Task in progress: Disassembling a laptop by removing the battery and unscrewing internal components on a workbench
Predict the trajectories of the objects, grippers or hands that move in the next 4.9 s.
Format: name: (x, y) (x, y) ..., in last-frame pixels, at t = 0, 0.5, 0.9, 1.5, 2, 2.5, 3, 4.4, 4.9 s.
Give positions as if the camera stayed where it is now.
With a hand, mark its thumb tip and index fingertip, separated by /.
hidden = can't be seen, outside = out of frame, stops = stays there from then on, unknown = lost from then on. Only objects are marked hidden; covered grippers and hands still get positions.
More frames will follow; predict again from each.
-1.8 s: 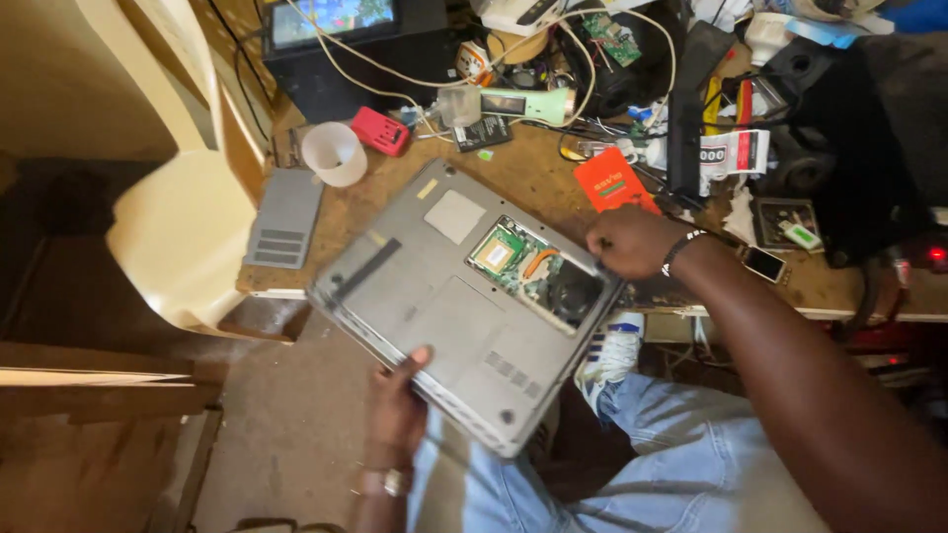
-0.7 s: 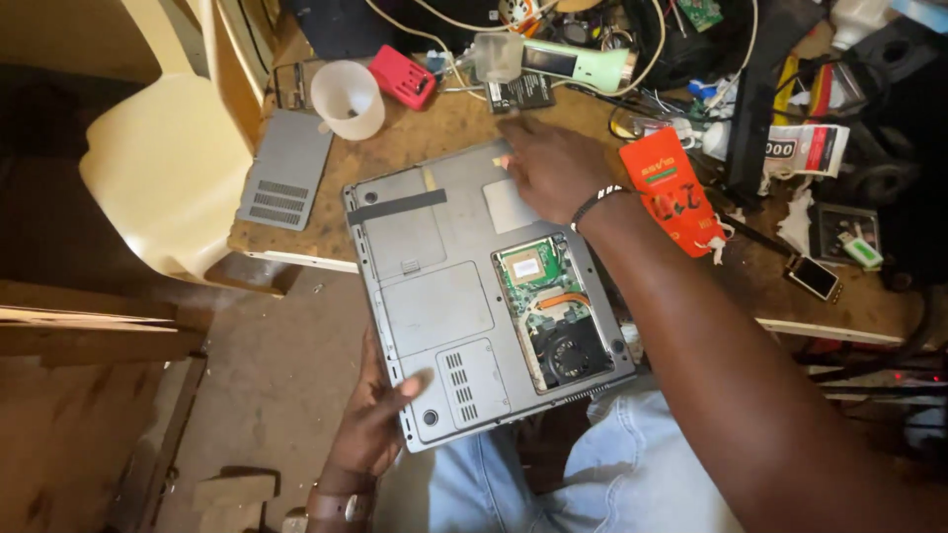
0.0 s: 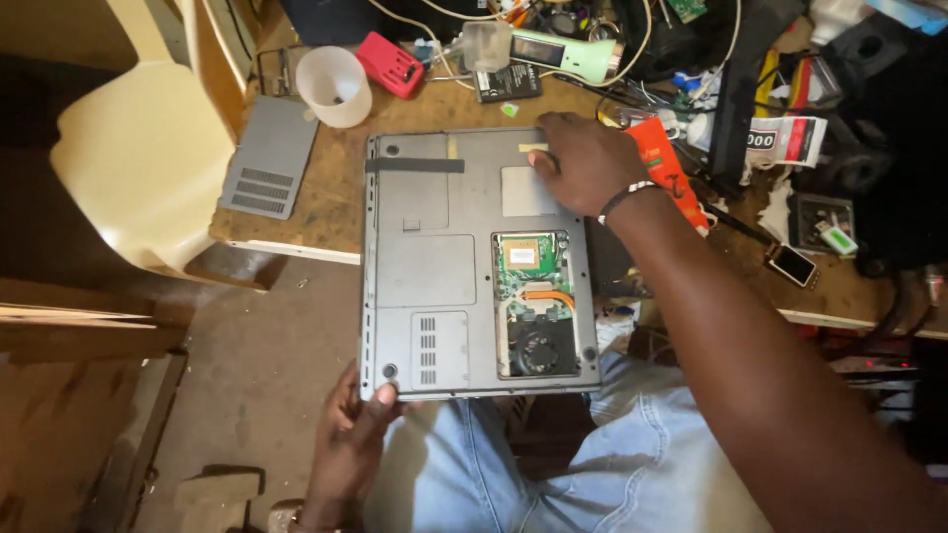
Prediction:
gray laptop: (478, 266) (486, 249) stops
green screwdriver with black cap: hidden (560, 171) (545, 181) (524, 197) (522, 197) (519, 202) (518, 202) (555, 193) (556, 203)
left hand: (392, 390)/(393, 358) (313, 276)/(324, 282) (348, 208)/(359, 231) (350, 212)/(366, 220) stops
right hand: (542, 156)/(544, 128) (562, 132)/(559, 149) (507, 182)/(526, 196) (492, 204)/(507, 200) (488, 203)/(504, 206) (487, 208)/(506, 209) (486, 211)/(503, 209) (518, 197)/(529, 206) (519, 213)/(534, 214)

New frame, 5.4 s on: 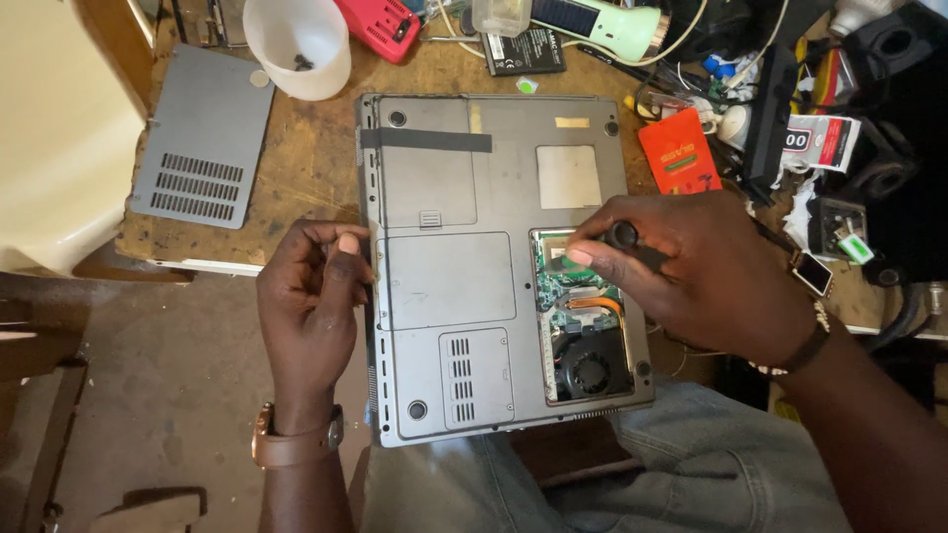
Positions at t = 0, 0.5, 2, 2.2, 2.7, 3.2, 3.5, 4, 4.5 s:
green screwdriver with black cap: (618, 240) (605, 260) (307, 193) (339, 188) (353, 190) stops
black tweezers: hidden hidden hidden hidden (828, 172) (762, 193) (766, 203) (743, 182) (754, 190)
left hand: (346, 237)/(362, 238) (346, 237)/(362, 239) (309, 252)/(363, 244) (329, 241)/(372, 242) (340, 241)/(380, 245) stops
right hand: (576, 256)/(578, 243) (566, 281)/(570, 252) (763, 219)/(773, 219) (757, 233)/(763, 223) (810, 200)/(821, 148) (727, 204)/(770, 166) (745, 210)/(757, 190) (747, 217)/(723, 157) (749, 222)/(753, 171)

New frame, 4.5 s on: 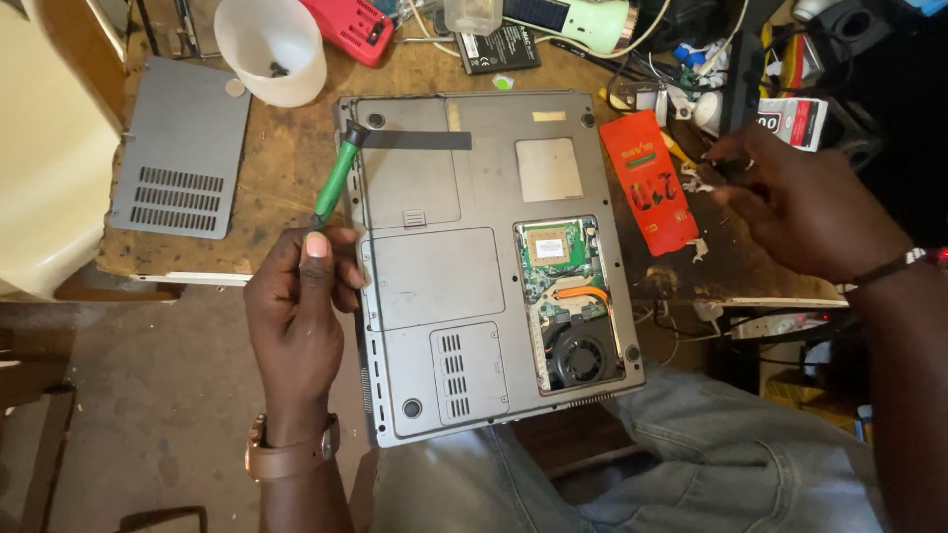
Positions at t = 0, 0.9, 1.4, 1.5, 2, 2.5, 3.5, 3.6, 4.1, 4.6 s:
black tweezers: (726, 172) (585, 270) (577, 270) (576, 270) (575, 271) (575, 269) (578, 272) (572, 285) (546, 308) (545, 308)
right hand: (723, 203)/(723, 153) (594, 286)/(573, 265) (580, 282)/(562, 266) (580, 280)/(561, 265) (578, 278)/(561, 268) (584, 280)/(560, 264) (574, 286)/(563, 258) (563, 291)/(554, 280) (574, 302)/(559, 297) (577, 293)/(552, 289)

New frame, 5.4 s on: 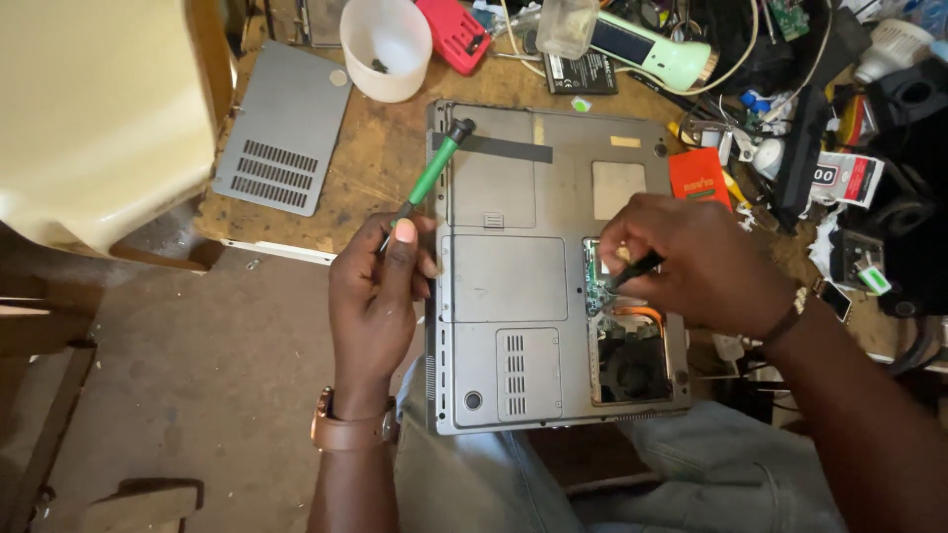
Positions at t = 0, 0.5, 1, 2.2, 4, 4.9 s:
green screwdriver with black cap: (430, 178) (427, 177) (359, 162) (245, 165) (337, 183) (374, 192)
black tweezers: (635, 271) (738, 166) (642, 198) (378, 177) (610, 115) (610, 115)
left hand: (401, 226)/(431, 230) (401, 224)/(433, 232) (345, 223)/(389, 227) (248, 219)/(292, 220) (317, 230)/(338, 227) (365, 228)/(308, 214)
right hand: (609, 282)/(621, 258) (712, 165)/(717, 154) (615, 205)/(615, 185) (352, 166)/(357, 165) unknown

